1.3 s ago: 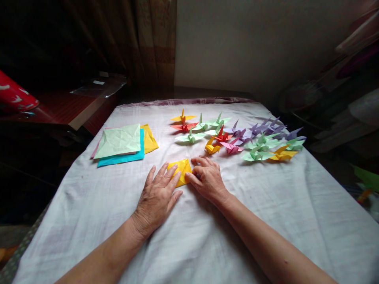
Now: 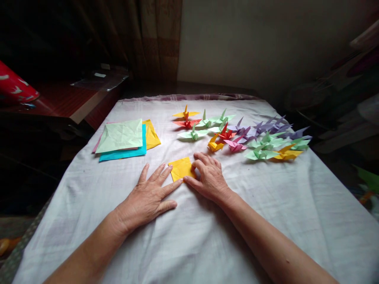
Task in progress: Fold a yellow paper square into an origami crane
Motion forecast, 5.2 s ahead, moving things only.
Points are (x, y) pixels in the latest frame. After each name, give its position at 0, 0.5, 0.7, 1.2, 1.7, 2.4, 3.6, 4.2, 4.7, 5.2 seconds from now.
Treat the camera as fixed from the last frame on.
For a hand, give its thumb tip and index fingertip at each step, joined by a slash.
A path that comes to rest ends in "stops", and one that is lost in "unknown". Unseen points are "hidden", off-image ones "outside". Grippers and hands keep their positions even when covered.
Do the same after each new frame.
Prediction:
left hand: (174, 202)/(183, 181) (171, 200)/(180, 184) (171, 199)/(181, 183) (170, 197)/(179, 185) (165, 192)/(172, 180) (167, 179)/(167, 163) (141, 169)/(139, 153) (140, 164)/(139, 149) (137, 145)/(137, 136) (149, 111)/(143, 109)
right hand: (186, 177)/(191, 170) (193, 174)/(188, 164) (179, 186)/(173, 168) (185, 185)/(183, 164) unknown

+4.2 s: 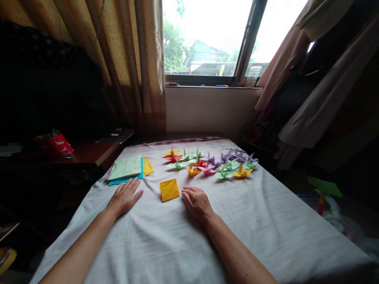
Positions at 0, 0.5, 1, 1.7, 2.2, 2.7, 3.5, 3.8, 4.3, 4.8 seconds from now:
white tablecloth: (181, 215) (181, 215) (181, 215) (189, 190) (189, 193) (190, 192) (171, 198) (171, 195) (174, 190) (169, 193)
left hand: (141, 192)/(140, 181) (140, 176)/(139, 170) (147, 153)/(143, 152) (152, 147)/(146, 145) (153, 146)/(148, 143) (150, 147)/(148, 145) (139, 171)/(128, 166) (139, 165)/(130, 161) (138, 159)/(131, 155) (136, 160)/(132, 157)
right hand: (184, 193)/(180, 193) (201, 175)/(197, 174) (211, 144)/(211, 144) (206, 148)/(208, 147) (204, 146)/(208, 145) (204, 141)/(206, 139) (157, 166)/(161, 160) (157, 162)/(161, 157) (156, 157)/(156, 155) (158, 147)/(159, 145)

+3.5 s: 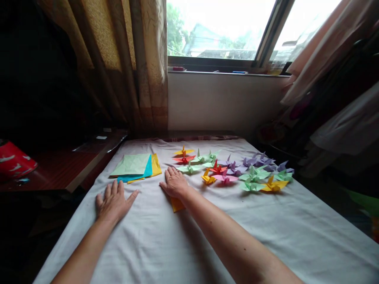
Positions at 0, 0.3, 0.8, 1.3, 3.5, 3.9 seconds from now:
white tablecloth: (178, 222) (178, 218) (181, 211) (174, 213) (191, 206) (194, 219)
left hand: (135, 190)/(119, 182) (135, 181)/(122, 174) (133, 171)/(123, 165) (131, 173)/(125, 168) unknown
right hand: (160, 183)/(164, 172) (158, 177)/(164, 167) (158, 173)/(158, 168) (159, 153)/(160, 149) (215, 148)/(216, 146) (228, 187)/(222, 182)

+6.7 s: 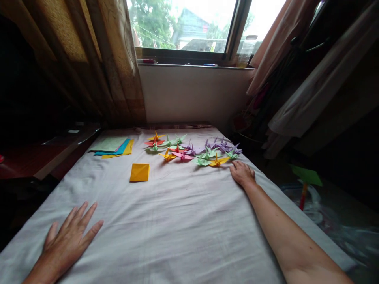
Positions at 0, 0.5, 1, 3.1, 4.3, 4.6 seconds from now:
folded yellow origami paper: (139, 173) (139, 173) (139, 173) (139, 173) (140, 177) (149, 192)
stack of colored paper squares: (112, 146) (112, 146) (113, 147) (113, 149) (93, 194) (90, 197)
left hand: (91, 229)/(92, 208) (100, 218)/(97, 202) (115, 160)/(118, 150) (130, 156)/(130, 152) (123, 198)/(122, 184) (123, 195)/(123, 184)

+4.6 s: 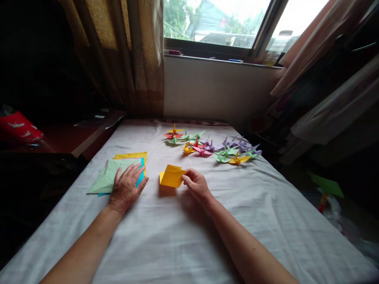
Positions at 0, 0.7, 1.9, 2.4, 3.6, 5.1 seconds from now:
folded yellow origami paper: (172, 177) (172, 184) (177, 182) (175, 178) (180, 180) (179, 181)
left hand: (146, 177)/(145, 168) (168, 177)/(166, 176) (169, 184)/(170, 183) (171, 190)/(177, 187) (177, 200)/(182, 189) (173, 194)/(177, 192)
right hand: (182, 175)/(181, 178) (181, 176)/(180, 179) (186, 179)/(183, 178) (186, 185)/(179, 185) (192, 187)/(190, 180) (197, 194)/(196, 191)

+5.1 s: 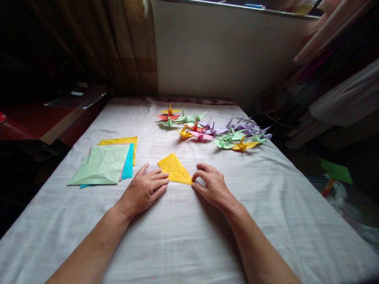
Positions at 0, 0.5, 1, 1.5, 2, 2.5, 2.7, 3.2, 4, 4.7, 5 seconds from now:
folded yellow origami paper: (175, 170) (173, 168) (175, 179) (181, 190) (184, 188) (180, 180) (178, 179) (179, 175) (177, 173) (176, 169) (177, 173)
left hand: (165, 187)/(170, 183) (168, 183)/(171, 180) (167, 178)/(169, 176) (167, 187)/(177, 184) (172, 196)/(179, 185) (170, 190)/(175, 180) (171, 192)/(174, 181) (170, 185)/(172, 184) (170, 182)/(174, 181) stops
right hand: (193, 184)/(192, 181) (191, 178)/(188, 181) (186, 182)/(189, 160) (186, 179)/(185, 163) (200, 201)/(182, 182) (189, 193)/(184, 190) (188, 190)/(184, 189) (187, 187)/(185, 185) (185, 182)/(180, 176) (174, 200)/(177, 177) (178, 206)/(181, 181)

